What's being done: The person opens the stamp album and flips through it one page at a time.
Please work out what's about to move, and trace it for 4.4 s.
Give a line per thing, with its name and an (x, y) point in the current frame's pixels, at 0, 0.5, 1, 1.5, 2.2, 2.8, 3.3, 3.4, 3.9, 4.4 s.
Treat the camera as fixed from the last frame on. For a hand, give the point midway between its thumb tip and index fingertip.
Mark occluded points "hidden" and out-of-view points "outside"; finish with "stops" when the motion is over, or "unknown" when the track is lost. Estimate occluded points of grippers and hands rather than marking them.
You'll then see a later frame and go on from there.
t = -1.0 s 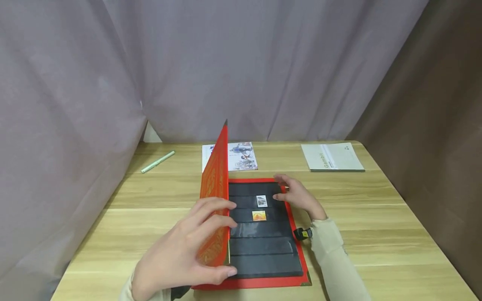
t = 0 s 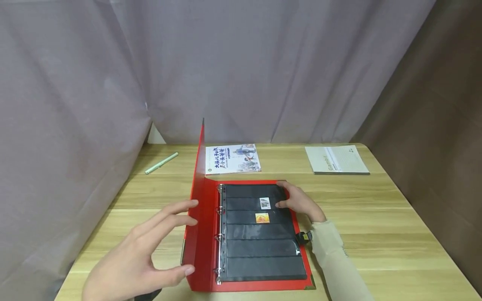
red stamp album: (241, 231) (232, 231) (224, 231) (217, 231) (213, 231) (212, 232) stops
left hand: (206, 244) (180, 242) (160, 241) (135, 240) (119, 241) (116, 246) (119, 248) (120, 250) (125, 254) (138, 252)

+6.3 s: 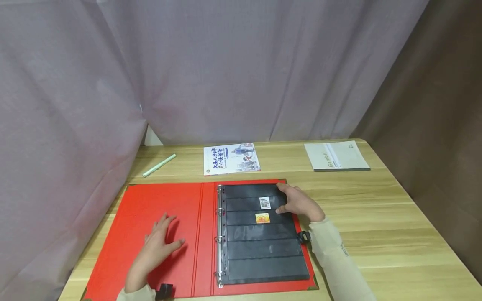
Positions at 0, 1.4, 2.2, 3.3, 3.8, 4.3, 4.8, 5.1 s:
left hand: (190, 227) (195, 237) unknown
right hand: (284, 196) (280, 199) (285, 193) (295, 186) (295, 193) (295, 196) (294, 200) (295, 203)

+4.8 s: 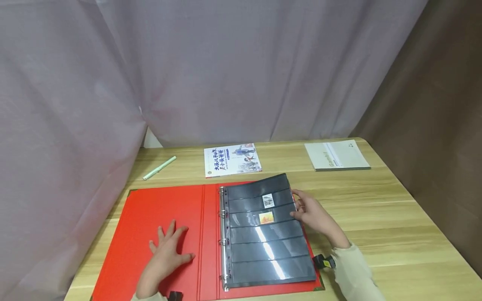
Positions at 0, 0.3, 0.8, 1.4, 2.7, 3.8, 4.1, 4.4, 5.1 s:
right hand: (298, 200) (299, 203) (302, 200) (300, 195) (278, 183) (258, 175) (251, 175) (247, 176) (240, 176)

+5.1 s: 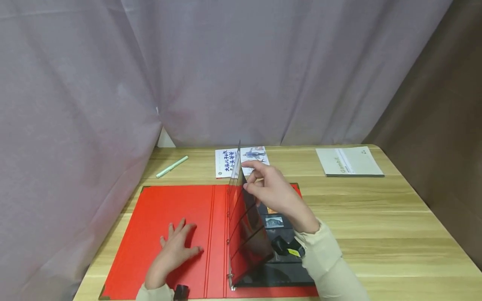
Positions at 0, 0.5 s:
left hand: (207, 236) (221, 212)

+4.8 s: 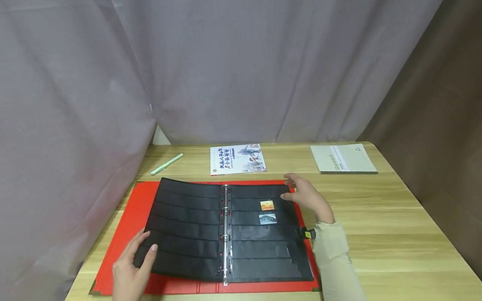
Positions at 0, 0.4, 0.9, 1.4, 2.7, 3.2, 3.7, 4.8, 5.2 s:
left hand: (163, 236) (164, 238) (163, 243) (165, 242) (201, 228) (203, 233) (203, 235) unknown
right hand: (290, 185) (291, 190) (289, 195) (290, 198) (287, 199) (291, 195) (302, 196) (304, 206) (305, 203)

